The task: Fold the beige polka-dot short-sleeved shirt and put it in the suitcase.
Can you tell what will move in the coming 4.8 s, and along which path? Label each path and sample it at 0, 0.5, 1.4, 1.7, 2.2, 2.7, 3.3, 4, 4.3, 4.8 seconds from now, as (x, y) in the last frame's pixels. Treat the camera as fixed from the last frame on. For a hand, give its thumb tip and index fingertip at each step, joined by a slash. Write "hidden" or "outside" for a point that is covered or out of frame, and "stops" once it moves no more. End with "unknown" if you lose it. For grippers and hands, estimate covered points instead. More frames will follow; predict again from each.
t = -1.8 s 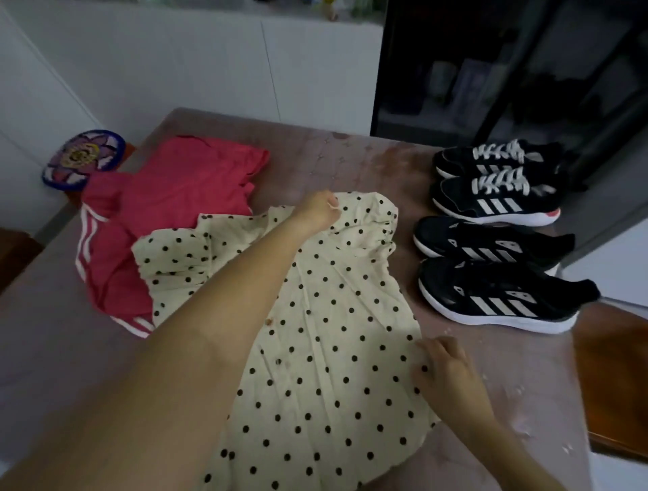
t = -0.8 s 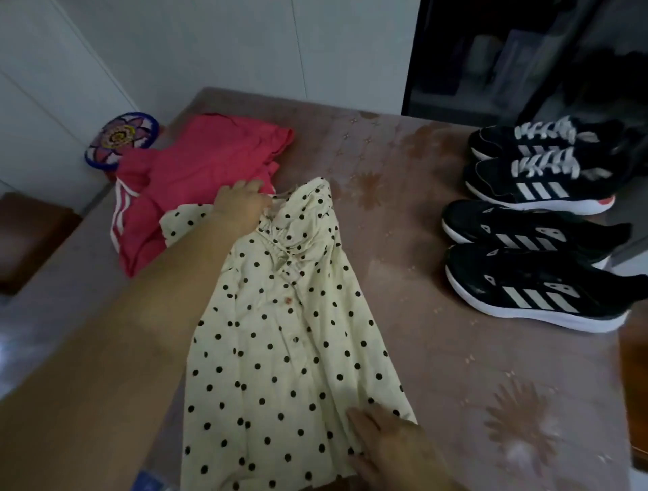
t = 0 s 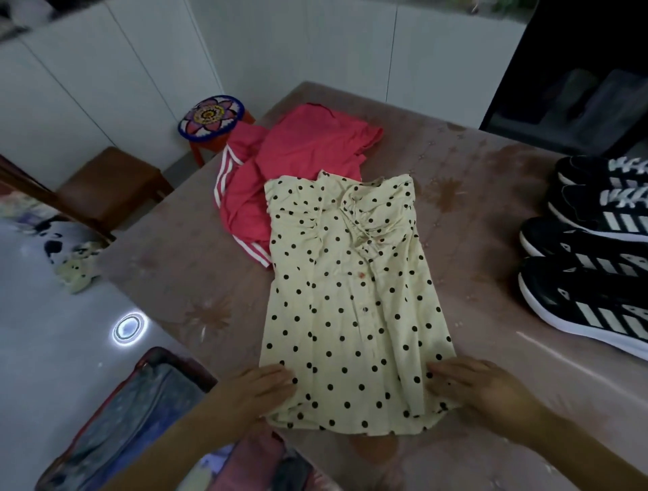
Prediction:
beige polka-dot shirt: (349, 302) (348, 301) (360, 285) (359, 272) (355, 274) (348, 273) (352, 314) (348, 348) (351, 350) (357, 348)
left hand: (268, 432)/(297, 384) (278, 408)/(289, 395) (281, 246)/(283, 248) (278, 202)/(275, 212) (302, 253)/(299, 234) (304, 278)/(288, 245) (280, 317)/(266, 308) (262, 305)/(249, 299) (264, 303)/(251, 300) (273, 293)/(258, 289)
right hand: (445, 404)/(430, 389) (463, 408)/(434, 393) (432, 241)/(444, 247) (415, 215)/(424, 212) (431, 226)/(437, 206) (381, 273)/(390, 246) (421, 318)/(422, 285) (333, 421)/(346, 358) (411, 322)/(445, 288) (270, 443)/(252, 410)

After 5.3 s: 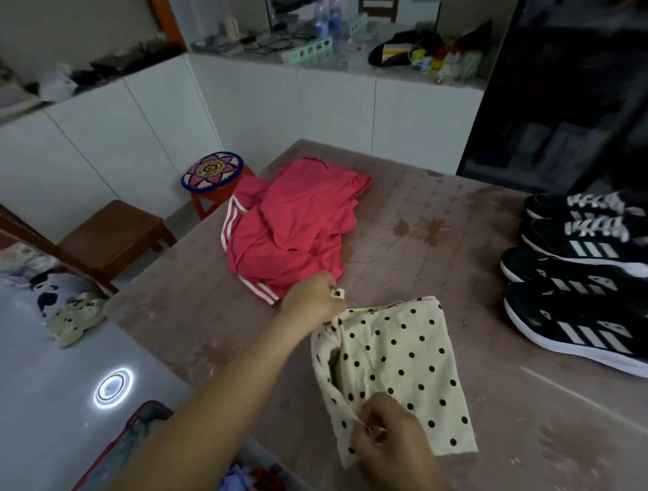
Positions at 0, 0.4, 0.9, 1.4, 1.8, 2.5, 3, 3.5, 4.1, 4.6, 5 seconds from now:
beige polka-dot shirt: (390, 370) (408, 381) (407, 372) (410, 373) (401, 394) outside outside outside outside outside outside
left hand: (341, 302)/(336, 284) (428, 304)/(429, 303) (434, 336)/(441, 306) (428, 326)/(417, 282) (414, 342)/(385, 333) outside outside outside outside outside outside
right hand: (358, 427)/(370, 428) (451, 435)/(469, 431) (442, 429)/(431, 375) (435, 406)/(441, 356) (429, 423)/(451, 387) outside outside outside outside/(219, 490) outside outside

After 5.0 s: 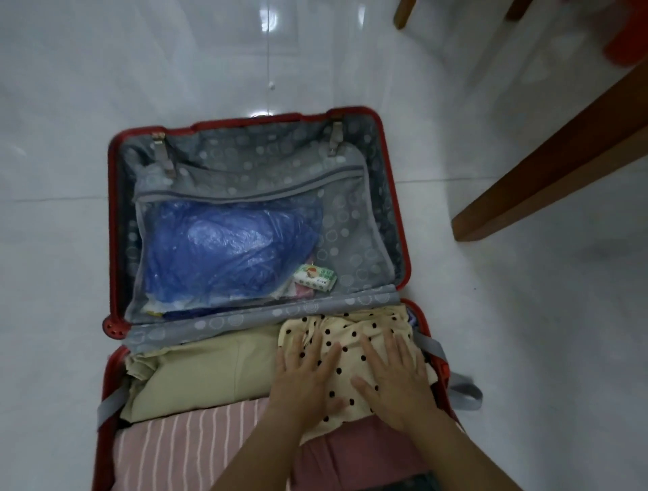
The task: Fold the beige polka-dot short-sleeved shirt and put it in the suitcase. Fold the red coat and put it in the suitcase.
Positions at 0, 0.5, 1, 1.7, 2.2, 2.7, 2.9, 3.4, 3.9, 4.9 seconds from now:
beige polka-dot shirt: (351, 364) (409, 387) (409, 387) hidden hidden hidden hidden hidden hidden hidden

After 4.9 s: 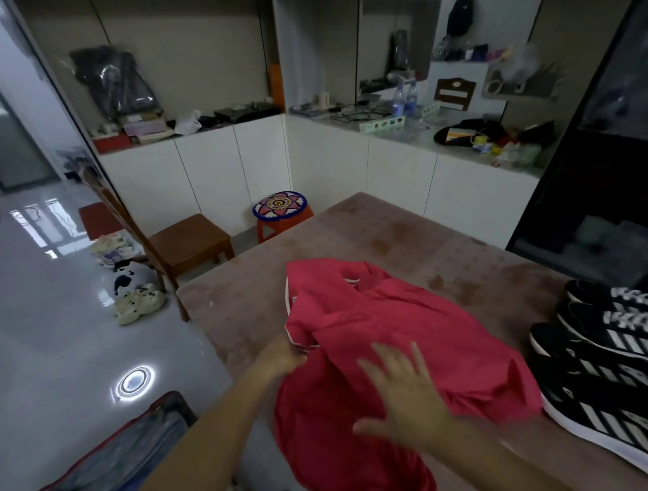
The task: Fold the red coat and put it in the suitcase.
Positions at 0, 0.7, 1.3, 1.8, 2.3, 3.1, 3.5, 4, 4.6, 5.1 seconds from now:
red coat with white stripes: (375, 349) (365, 320) (417, 265) (391, 298) (393, 299) (416, 291) (424, 246) (405, 255) (442, 257) (401, 266)
left hand: (305, 359)/(303, 360) (317, 294)/(310, 310) (375, 258)/(350, 209) (380, 232)/(378, 237) (390, 234)/(386, 226) (370, 198)/(386, 192) (364, 114)/(393, 94) (308, 12)/(331, 18) (353, 33)/outside (331, 166)/(355, 74)
right hand: (356, 420)/(368, 370) (354, 305)/(349, 313) (447, 121)/(428, 109) (464, 257)/(445, 272) (372, 320)/(409, 291) (480, 246)/(471, 227) (553, 143)/(539, 101) outside/(634, 59) outside (545, 123)/(519, 131)

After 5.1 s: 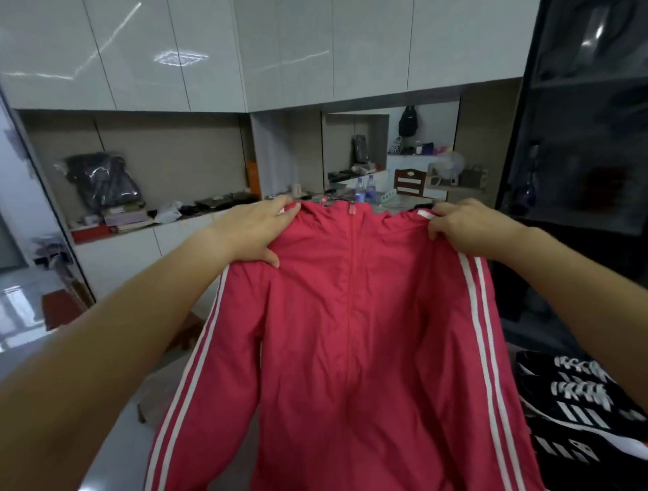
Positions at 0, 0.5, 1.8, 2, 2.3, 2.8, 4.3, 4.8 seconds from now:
red coat with white stripes: (351, 349) (335, 316) (335, 361) (335, 369) (339, 412) (342, 438) (342, 401) (331, 371)
left hand: (282, 265)/(298, 196) (301, 269)/(306, 234) (254, 446)/(260, 420) (243, 460)/(252, 427) outside outside (330, 346)/(333, 338) (275, 294)/(279, 289)
right hand: (444, 229)/(429, 234) (386, 260)/(377, 243) (464, 446)/(457, 443) (468, 463)/(457, 449) outside outside (405, 335)/(398, 330) (401, 356)/(415, 355)

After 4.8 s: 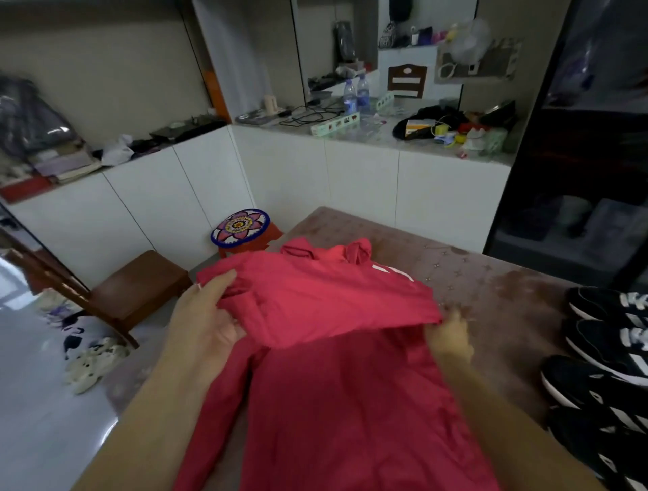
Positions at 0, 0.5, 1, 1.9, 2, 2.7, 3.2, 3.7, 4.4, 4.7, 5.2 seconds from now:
red coat with white stripes: (339, 370) (347, 377) (347, 388) (340, 430) (340, 430) (333, 387) (326, 401) (313, 406) (331, 394) (346, 394) (353, 380)
left hand: (238, 273)/(242, 264) (284, 461)/(273, 447) (288, 488)/(259, 433) outside (239, 486)/(228, 464) (176, 480)/(162, 471) (137, 441)/(136, 453) (174, 378)/(178, 358) (256, 344)/(254, 327) (282, 362)/(274, 320) (259, 325)/(263, 323)
right hand: (425, 317)/(442, 310) (468, 349)/(475, 331) (415, 402)/(405, 370) outside outside (306, 458)/(320, 435) (254, 477)/(268, 441) outside/(191, 382) (382, 353)/(390, 345) (460, 414)/(466, 409) (472, 455)/(490, 466)

